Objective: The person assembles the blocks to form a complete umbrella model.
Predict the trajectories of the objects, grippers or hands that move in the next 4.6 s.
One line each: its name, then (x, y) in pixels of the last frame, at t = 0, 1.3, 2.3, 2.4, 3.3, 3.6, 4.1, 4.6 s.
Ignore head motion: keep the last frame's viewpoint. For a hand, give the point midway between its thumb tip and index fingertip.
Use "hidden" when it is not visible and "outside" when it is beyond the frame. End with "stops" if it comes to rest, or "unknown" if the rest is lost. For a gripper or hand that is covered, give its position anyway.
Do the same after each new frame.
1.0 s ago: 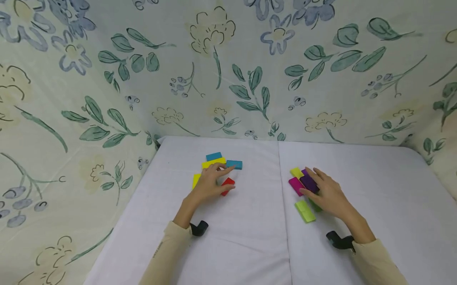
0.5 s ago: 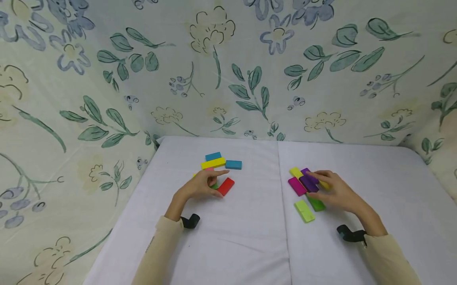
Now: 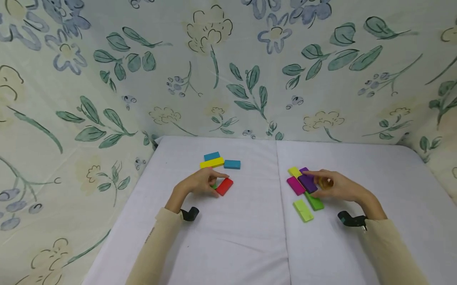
red block: (224, 187) (231, 187) (249, 178) stops
dark purple block: (308, 184) (296, 185) (252, 201) stops
left hand: (229, 188) (234, 188) (253, 179) (252, 177) (254, 182) (253, 197) stops
right hand: (311, 185) (303, 186) (257, 202) (257, 202) (258, 196) (262, 183) (254, 177) (254, 179)

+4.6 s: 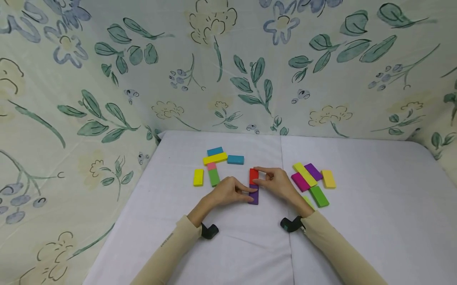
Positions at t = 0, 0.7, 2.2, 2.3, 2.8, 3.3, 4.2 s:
light green block: (308, 208) (308, 208) (301, 209) (296, 210) (259, 216) (252, 215) (251, 214)
right hand: (258, 175) (271, 175) (305, 211) (299, 212) (263, 218) (254, 218) (254, 218)

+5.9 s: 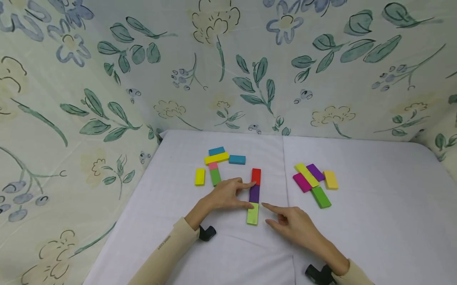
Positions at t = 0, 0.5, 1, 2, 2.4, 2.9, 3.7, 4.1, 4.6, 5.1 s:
right hand: (268, 214) (304, 187) (316, 179) stops

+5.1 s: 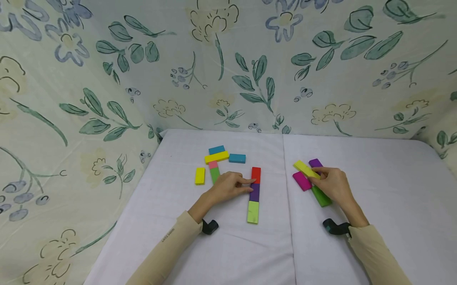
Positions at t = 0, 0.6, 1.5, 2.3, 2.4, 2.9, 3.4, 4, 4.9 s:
long pale yellow block: (306, 170) (297, 164) (268, 165) (268, 166) (269, 166) (265, 165) (270, 165) stops
left hand: (257, 187) (258, 192) (257, 195) (258, 196) (258, 195) (258, 196) (258, 195) (215, 157) (212, 157)
right hand: (316, 174) (306, 167) (277, 166) (276, 167) (277, 167) (264, 168) stops

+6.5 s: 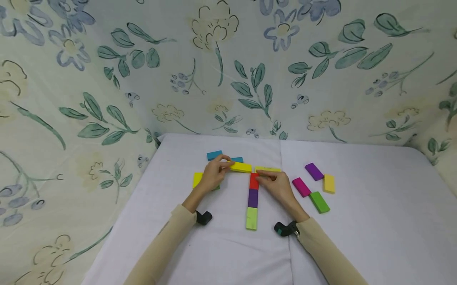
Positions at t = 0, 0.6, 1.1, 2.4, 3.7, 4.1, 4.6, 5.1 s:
left hand: (235, 166) (239, 166) (239, 168) (241, 169) (257, 177) stops
right hand: (260, 175) (260, 175) (260, 175) (260, 175) (262, 175) (272, 176) (317, 180) (335, 182)

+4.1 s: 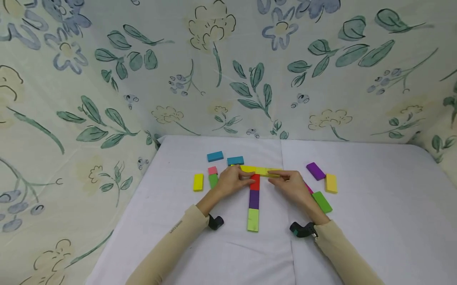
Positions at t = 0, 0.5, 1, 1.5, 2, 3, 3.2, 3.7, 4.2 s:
pale orange block: (331, 183) (331, 183) (331, 182) (331, 182) (333, 181) (289, 168) stops
right hand: (272, 177) (318, 180) (337, 182) (339, 183) (340, 182) (296, 170) (296, 170) (297, 170) (308, 177)

